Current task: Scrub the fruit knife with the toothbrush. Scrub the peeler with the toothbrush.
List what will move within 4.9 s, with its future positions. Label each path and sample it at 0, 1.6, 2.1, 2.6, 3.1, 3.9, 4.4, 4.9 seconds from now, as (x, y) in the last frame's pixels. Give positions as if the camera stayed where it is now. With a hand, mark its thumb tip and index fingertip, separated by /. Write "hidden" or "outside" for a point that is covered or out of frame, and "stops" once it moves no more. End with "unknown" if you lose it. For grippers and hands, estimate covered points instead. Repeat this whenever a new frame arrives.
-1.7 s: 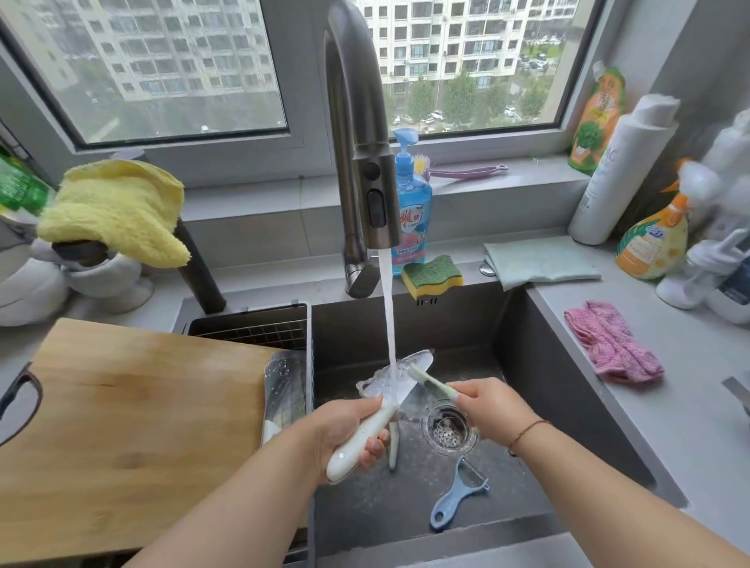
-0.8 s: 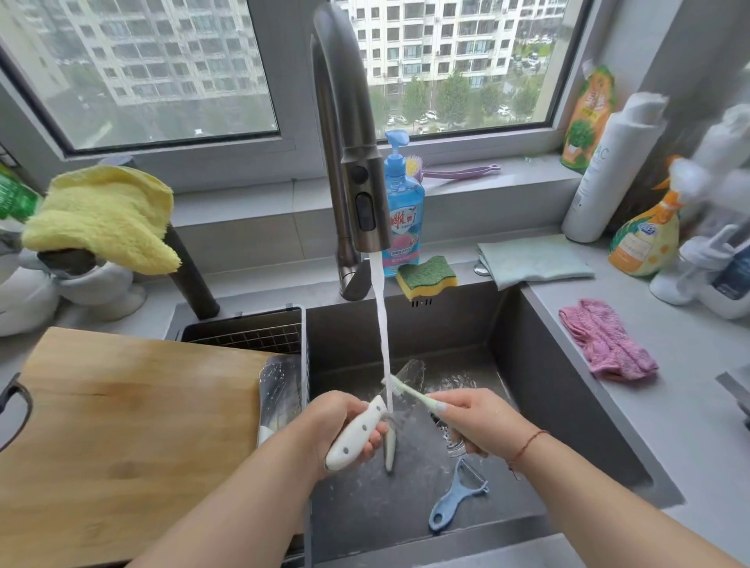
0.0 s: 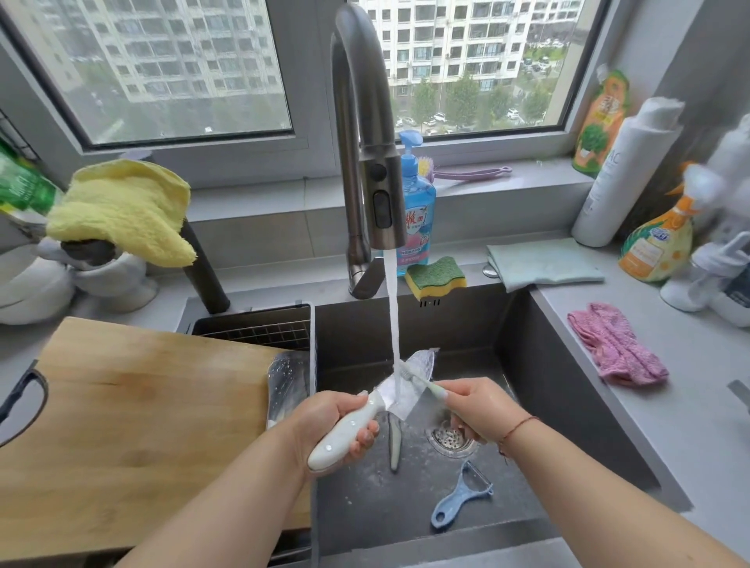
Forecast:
pale green toothbrush: (434, 388) (385, 392) (413, 393) (440, 404) (416, 426) (450, 417) (430, 436) (442, 413)
broad white-handled kitchen knife: (377, 403) (276, 432) (286, 426) stops
small fruit knife: (395, 436) (395, 436) (395, 436) (395, 436) (396, 421) (392, 446) (392, 431) (388, 419)
left hand: (369, 402)/(379, 417) (281, 424)/(270, 439) (361, 394)/(365, 405) unknown
right hand: (436, 388)/(421, 383) (372, 386)/(369, 396) (403, 388)/(400, 399) (431, 398)/(429, 409) (411, 418)/(409, 414) (465, 428)/(464, 439) (440, 437)/(439, 457) (454, 418)/(456, 438)

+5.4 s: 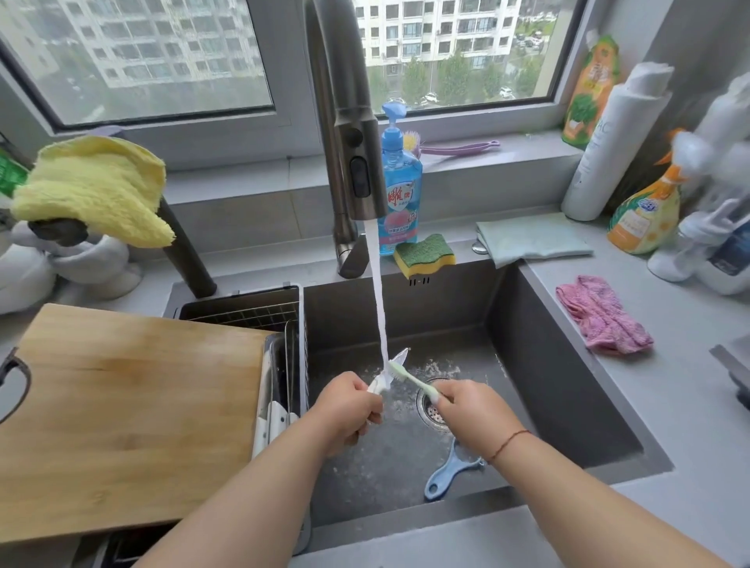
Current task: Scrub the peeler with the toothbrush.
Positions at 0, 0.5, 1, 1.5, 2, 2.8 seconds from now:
pale green toothbrush: (425, 388) (428, 394) (439, 377) (430, 379) (423, 392) (422, 379)
left hand: (372, 410)/(370, 400) (365, 397)/(376, 395) (361, 395)/(372, 395) (355, 395)/(367, 394) (360, 392)/(370, 391) (368, 380)/(363, 360)
right hand: (437, 393)/(444, 415) (433, 399)/(426, 394) (445, 380)/(441, 380) (438, 385)/(432, 380) (427, 395)/(421, 389) (431, 384)/(427, 383)

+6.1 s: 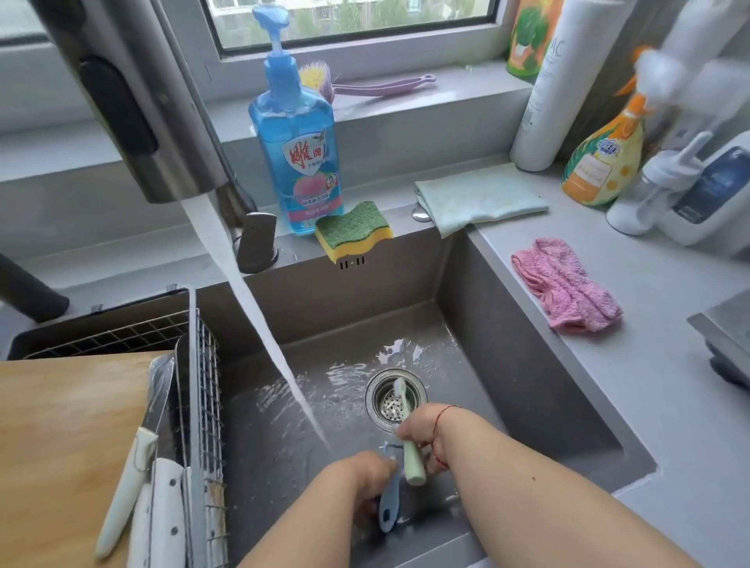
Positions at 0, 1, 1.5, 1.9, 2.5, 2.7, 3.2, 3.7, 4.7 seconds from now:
pale green toothbrush: (408, 431) (366, 405) (365, 387) (360, 367) (365, 367) (367, 336) (351, 346) (368, 362) (354, 372)
blue peeler: (391, 486) (310, 447) (290, 419) (288, 407) (278, 387) (279, 394) (295, 393) (289, 387) (301, 395)
left hand: (394, 455)/(393, 482) (310, 453)/(319, 455) (284, 429)/(302, 419) (279, 420)/(299, 404) (279, 395)/(291, 404) (283, 385)/(280, 416) (297, 392)/(306, 389) (293, 388)/(306, 378) (260, 342)/(323, 377)
right hand: (394, 438)/(400, 447) (380, 413)/(372, 394) (383, 380)/(367, 368) (375, 366)/(359, 354) (386, 370)/(380, 368) (374, 338)/(383, 345) (355, 350)/(363, 357) (375, 362)/(384, 374) (354, 375)/(364, 377)

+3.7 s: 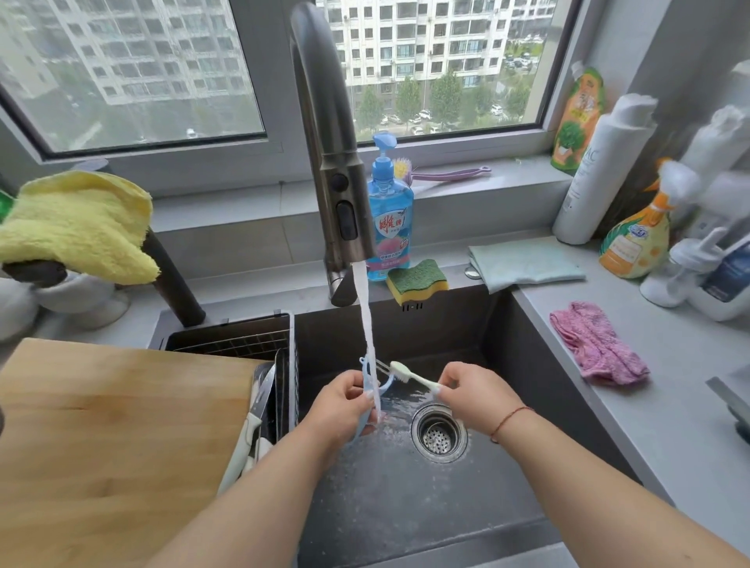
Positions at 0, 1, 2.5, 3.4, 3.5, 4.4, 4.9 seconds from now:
pale green toothbrush: (428, 383) (417, 389) (420, 370) (422, 357) (412, 363) (367, 406) (416, 396)
blue peeler: (368, 394) (375, 402) (376, 390) (369, 370) (364, 368) (238, 431) (234, 446)
left hand: (368, 396)/(378, 391) (347, 358)/(389, 393) (372, 406)/(396, 390) (376, 386)/(384, 363) (369, 382)/(375, 358) (235, 435)/(220, 436) (391, 402)/(385, 373)
right hand: (433, 383)/(439, 394) (417, 390)/(424, 393) (432, 378)/(433, 386) (429, 363)/(431, 373) (415, 371)/(418, 379) (372, 421)/(376, 417) (427, 405)/(427, 398)

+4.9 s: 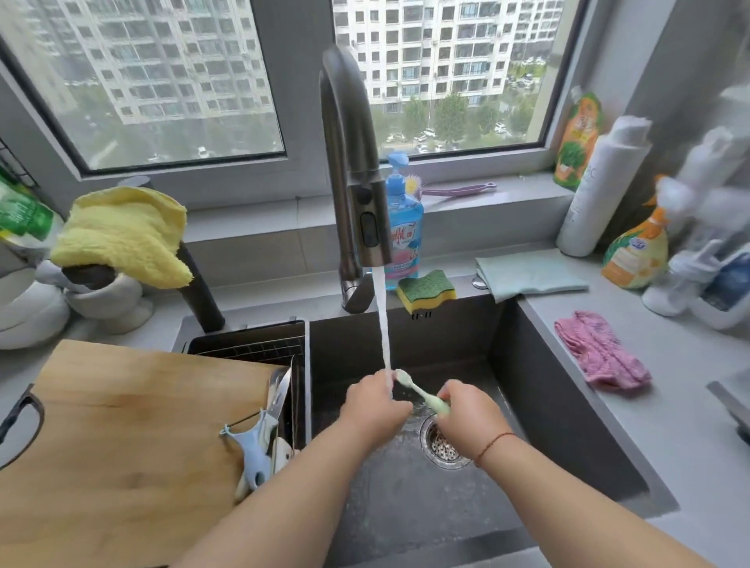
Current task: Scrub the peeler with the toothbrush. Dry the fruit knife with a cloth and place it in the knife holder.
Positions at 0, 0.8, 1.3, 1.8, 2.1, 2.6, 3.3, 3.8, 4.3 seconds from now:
pale green toothbrush: (428, 398) (550, 312) (546, 289) (537, 296) stops
yellow cloth: (123, 234) (123, 234) (123, 234) (123, 234) (123, 234) (131, 235) (247, 364) (319, 348) (331, 361)
left hand: (404, 403)/(398, 376) (409, 363)/(413, 367) (393, 327)/(402, 333) (329, 274)/(357, 285) (323, 280)/(341, 292) (182, 242)/(173, 265) (236, 284)/(263, 283) (234, 397)/(243, 395) (252, 434)/(249, 434)
right hand: (438, 406)/(438, 400) (542, 315)/(538, 312) (509, 298)/(506, 295) (374, 280)/(361, 279) (376, 272)/(358, 275) (297, 317)/(292, 318) (290, 298)/(238, 301) (331, 315)/(318, 323) (338, 329)/(331, 329)

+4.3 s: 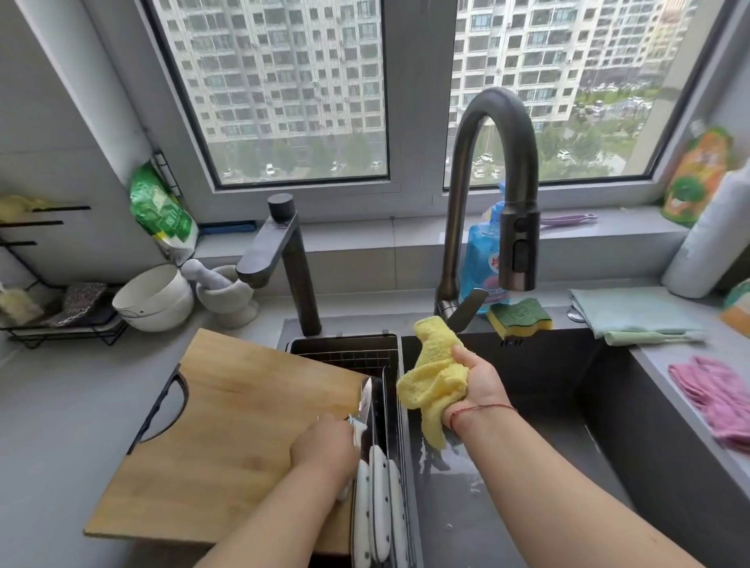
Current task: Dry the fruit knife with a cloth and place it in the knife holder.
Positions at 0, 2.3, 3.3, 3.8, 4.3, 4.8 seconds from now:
small fruit knife: (359, 427) (328, 329) (328, 343) (261, 350) (191, 351) (70, 382)
yellow cloth: (432, 377) (370, 338) (330, 331) (283, 333) (251, 354) (281, 391)
left hand: (353, 438)/(347, 438) (314, 326)/(312, 348) (336, 363)/(334, 356) (259, 380)/(258, 372) (133, 373)/(136, 384) outside
right hand: (445, 347)/(436, 346) (387, 336)/(374, 321) (339, 307)/(333, 322) (250, 299)/(269, 308) (217, 323)/(222, 326) (50, 425)/(56, 363)

